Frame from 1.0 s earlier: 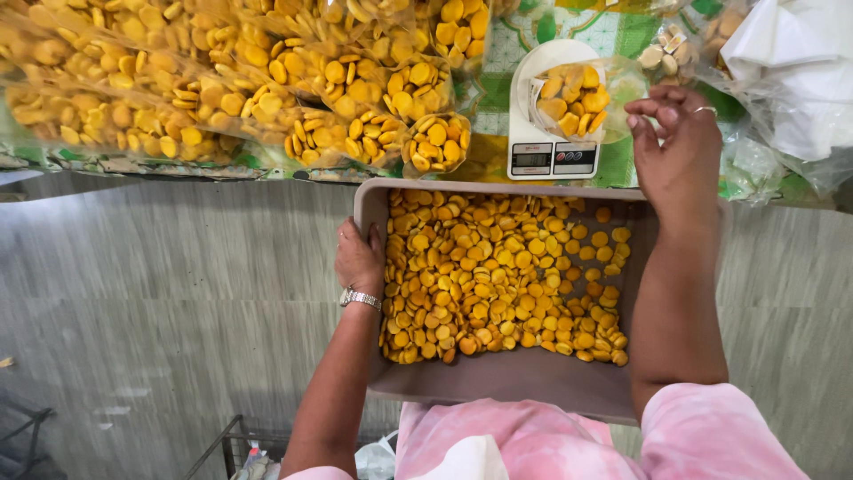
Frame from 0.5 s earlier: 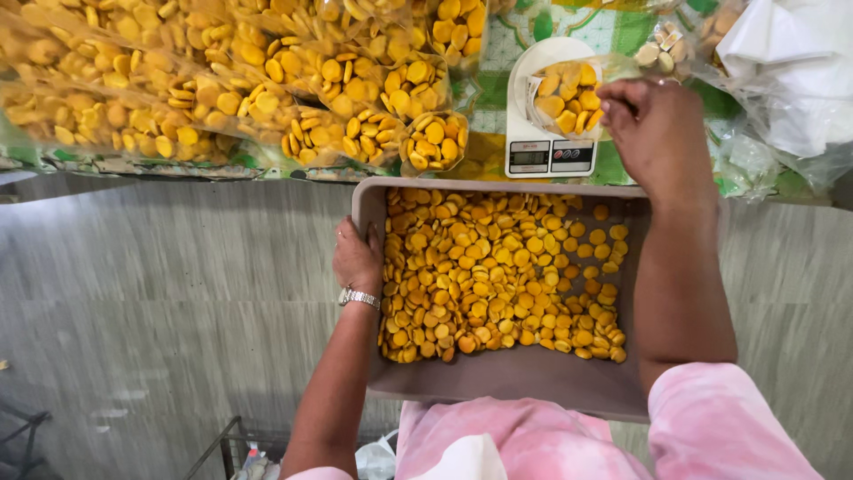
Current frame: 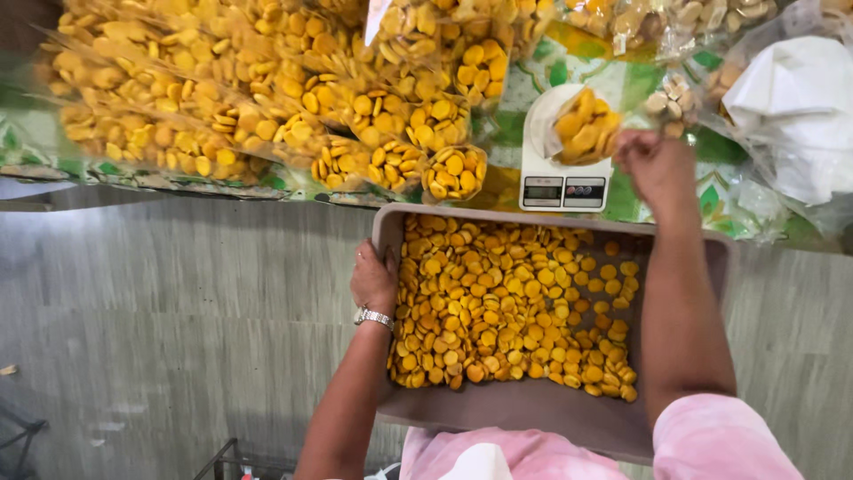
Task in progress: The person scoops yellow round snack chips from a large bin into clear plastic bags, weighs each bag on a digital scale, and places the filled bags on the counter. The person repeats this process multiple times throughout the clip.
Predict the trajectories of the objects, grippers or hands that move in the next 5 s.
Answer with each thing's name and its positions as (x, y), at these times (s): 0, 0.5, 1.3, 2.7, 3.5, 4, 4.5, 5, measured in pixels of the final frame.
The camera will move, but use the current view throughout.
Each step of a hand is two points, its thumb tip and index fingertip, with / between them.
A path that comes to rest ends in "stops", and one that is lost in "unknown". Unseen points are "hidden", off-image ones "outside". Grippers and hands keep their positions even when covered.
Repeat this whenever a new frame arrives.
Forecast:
small clear bag of yellow chips: (586, 127) (558, 39) (567, 33) (576, 20) stops
large taupe plastic bin of yellow chips: (544, 324) (546, 322) (548, 324) (526, 289) stops
left hand: (391, 249)/(369, 239) (393, 251)/(373, 242) (396, 253)/(375, 244) (380, 320)/(367, 326) (383, 314)/(364, 311) (383, 314)/(367, 317) stops
right hand: (626, 141)/(621, 135) (596, 49)/(585, 49) (578, 32)/(614, 16) (669, 346)/(695, 347) (669, 342)/(693, 342) (670, 339)/(698, 337) stops

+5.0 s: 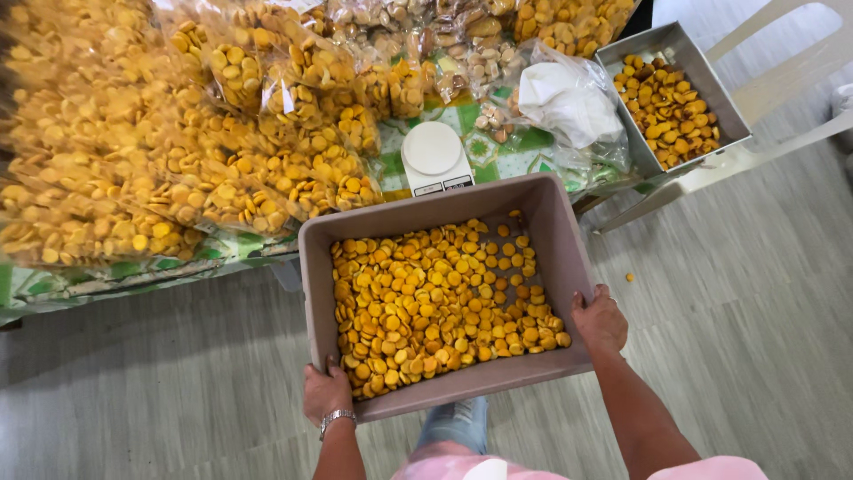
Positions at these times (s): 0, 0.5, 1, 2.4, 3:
right hand: (577, 294)/(600, 289) (577, 295)/(598, 290) (578, 294)/(600, 288) (577, 294)/(601, 300) (575, 298)/(602, 308)

